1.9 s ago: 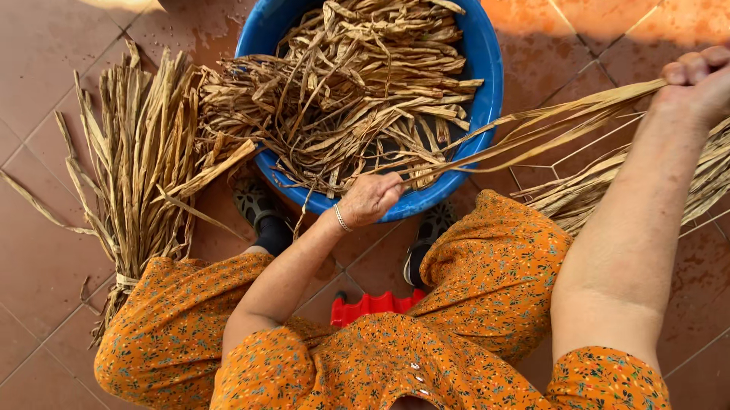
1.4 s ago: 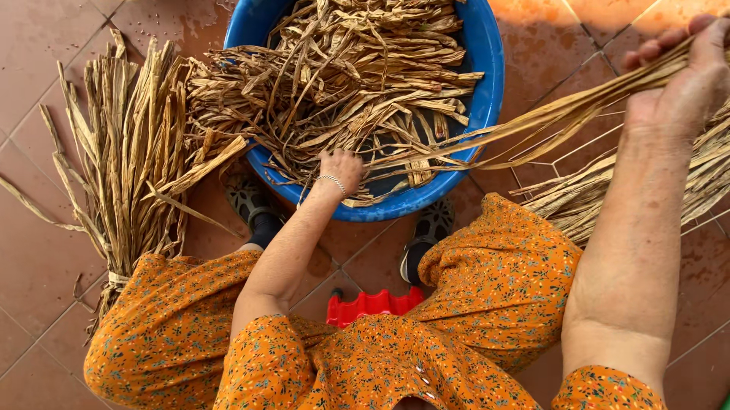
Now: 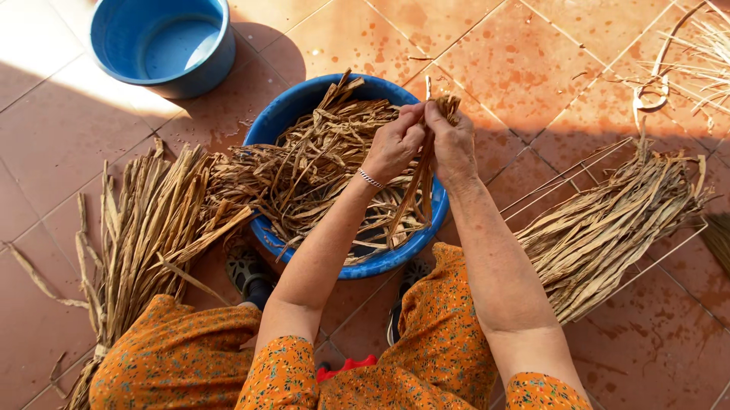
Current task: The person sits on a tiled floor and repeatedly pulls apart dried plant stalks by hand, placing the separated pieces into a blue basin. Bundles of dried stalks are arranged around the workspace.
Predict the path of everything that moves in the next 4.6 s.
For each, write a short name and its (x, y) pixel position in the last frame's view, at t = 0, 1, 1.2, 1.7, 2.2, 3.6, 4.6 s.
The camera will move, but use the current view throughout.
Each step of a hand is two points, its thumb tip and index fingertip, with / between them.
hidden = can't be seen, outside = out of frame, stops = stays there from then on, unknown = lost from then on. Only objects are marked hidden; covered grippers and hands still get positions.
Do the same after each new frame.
thick bunch of dried stalks: (424, 165) (470, 174) (487, 190) (507, 220) (497, 190) (420, 175) (466, 172)
left hand: (415, 126)/(425, 113) (402, 223)/(403, 230) (386, 241)/(389, 245) (364, 261)/(364, 269) (344, 253)/(348, 251) (405, 143)/(411, 141) (441, 200)/(440, 204)
right hand: (433, 103)/(417, 108) (528, 107)/(520, 108) (579, 125)/(572, 123) (658, 168)/(651, 179) (555, 137)/(540, 142) (408, 126)/(397, 122) (516, 108)/(503, 114)

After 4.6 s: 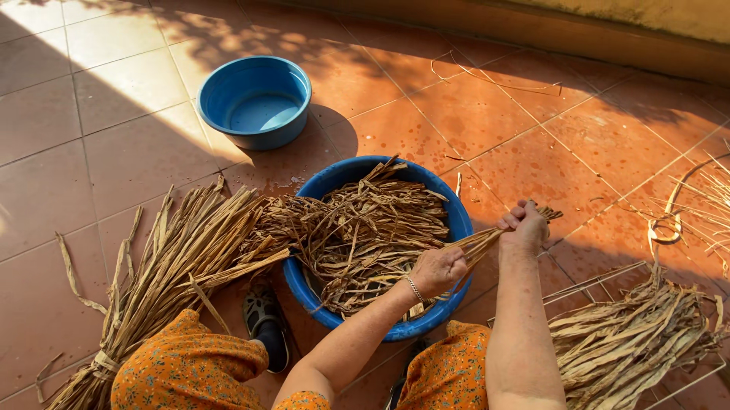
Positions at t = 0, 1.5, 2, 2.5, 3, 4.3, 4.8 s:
thick bunch of dried stalks: (484, 241) (516, 285) (503, 259) (495, 268) (463, 233) (461, 237) (488, 264)
left hand: (460, 258)/(457, 262) (359, 292)/(359, 290) (394, 268)/(396, 262) (409, 247)/(406, 244) (431, 220)/(434, 213) (435, 260)/(433, 266) (420, 299)/(417, 305)
right hand: (532, 197)/(521, 200) (631, 255)/(621, 261) (555, 210)/(544, 218) (497, 213)/(492, 218) (457, 193)/(454, 188) (494, 193)/(488, 196) (555, 226)/(551, 226)

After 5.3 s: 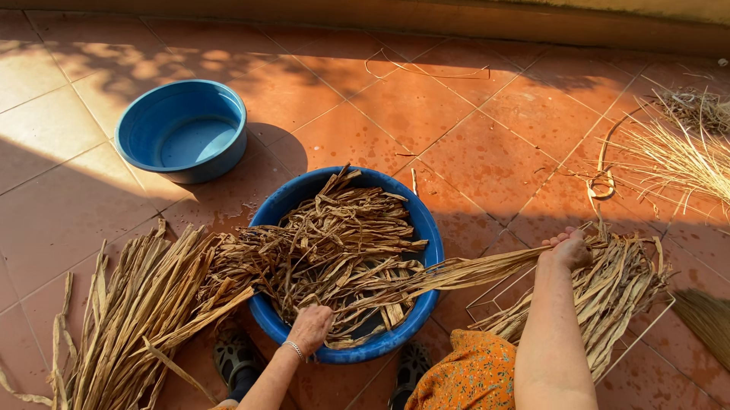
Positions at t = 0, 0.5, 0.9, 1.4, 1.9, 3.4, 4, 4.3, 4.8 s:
thick bunch of dried stalks: (468, 271) (444, 226) (430, 189) (338, 263) hidden (441, 160) (415, 195) (394, 208) (414, 258)
left hand: (332, 320)/(328, 323) (388, 298)/(371, 231) (355, 252)/(352, 250) (309, 295)/(328, 274) (328, 315)/(333, 296) (325, 227)/(320, 223) (301, 185)/(301, 180) (304, 175)/(299, 173) (333, 203)/(329, 193)
right hand: (575, 234)/(568, 235) (517, 174)/(503, 172) (535, 127)/(516, 146) (367, 256)/(359, 248) (373, 300)/(366, 291) (539, 141)/(528, 126) (511, 176)/(492, 182) (502, 212)/(483, 216) (526, 302)/(511, 302)

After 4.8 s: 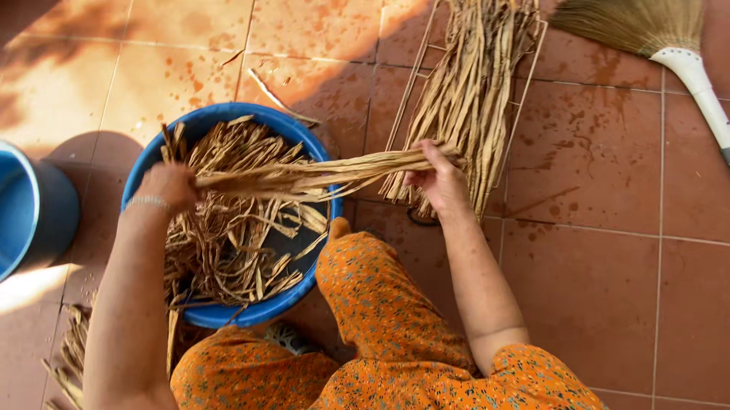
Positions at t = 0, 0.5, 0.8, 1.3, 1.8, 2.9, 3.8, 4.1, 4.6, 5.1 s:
thick bunch of dried stalks: (319, 174) (521, 87) (487, 112) (476, 130) hidden hidden hidden hidden hidden hidden
thin bunch of dried stalks: hidden hidden hidden hidden hidden (257, 145) (317, 148) (342, 146) (369, 147) (310, 134)
left hand: (207, 187)/(196, 181) (394, 60)/(406, 17) (333, 158)/(334, 147) (280, 207)/(280, 200) (296, 243)/(297, 239) (259, 156)/(271, 157) (304, 191)/(311, 196) (310, 212)/(313, 216) (287, 241)/(291, 244) (295, 249)/(293, 244)
right hand: (428, 142)/(418, 151) (567, 183)/(564, 172) (468, 190)/(475, 182) (448, 230)/(452, 197) (424, 159)/(425, 149) (246, 144)/(239, 154) (321, 59)/(318, 66) (376, 40)/(371, 45) (471, 17)/(471, 31) (345, 60)/(334, 67)

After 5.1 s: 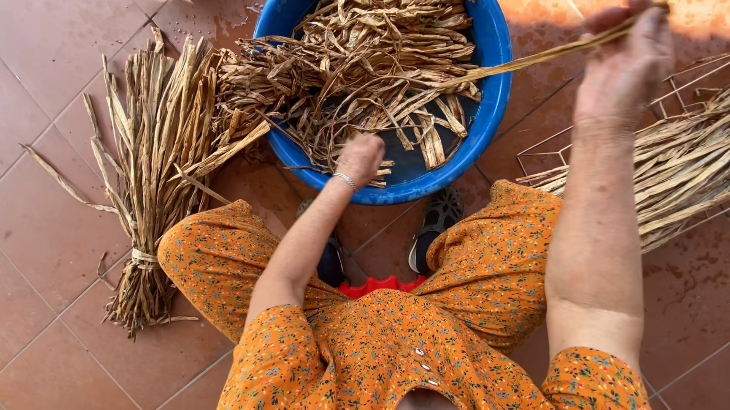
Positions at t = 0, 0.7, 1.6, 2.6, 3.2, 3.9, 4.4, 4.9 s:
thin bunch of dried stalks: (519, 64) (456, 53) (505, 74) (566, 98) (515, 81) (436, 79) (459, 91) (465, 65)
left hand: (376, 149)/(376, 143) (443, 53)/(457, 57) (458, 125)/(459, 133) (368, 146)/(367, 146) (387, 166)/(388, 161) (405, 92)/(411, 72) (392, 80)/(402, 48) (397, 140)/(423, 122)
right hand: (660, 20)/(637, 16) (460, 42)/(461, 24) outside outside outside/(551, 11) (420, 86)/(419, 62) (434, 58)/(428, 67) outside

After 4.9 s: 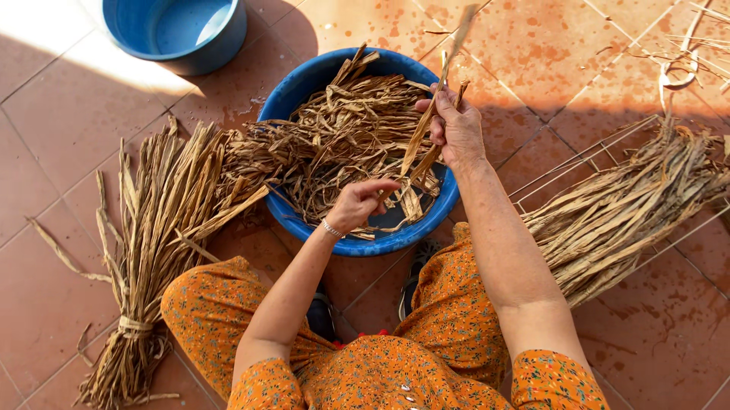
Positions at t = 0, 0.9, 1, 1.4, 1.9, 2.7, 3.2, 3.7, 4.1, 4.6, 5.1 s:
thin bunch of dried stalks: (424, 142) (416, 132) (412, 125) (431, 144) (460, 158) (506, 188) (514, 197) (504, 179) (468, 155) (435, 161) (419, 167)
left hand: (376, 200)/(396, 185) (405, 134)/(405, 129) (406, 130)/(408, 133) (419, 134)/(423, 141) (440, 187)/(437, 195) (409, 243)/(404, 248) (363, 231)/(358, 232) (355, 217)/(364, 194) (368, 229)/(369, 227) (381, 135)/(378, 124) (373, 129)/(373, 115)
right hand: (441, 93)/(434, 90) (405, 116)/(404, 112) (411, 110)/(406, 109) (432, 104)/(418, 114) (508, 101)/(499, 105) (619, 148)/(614, 146) (666, 183)/(668, 177) (644, 138)/(614, 138) (501, 97)/(483, 101) (410, 128)/(411, 122) (391, 124)/(391, 128)

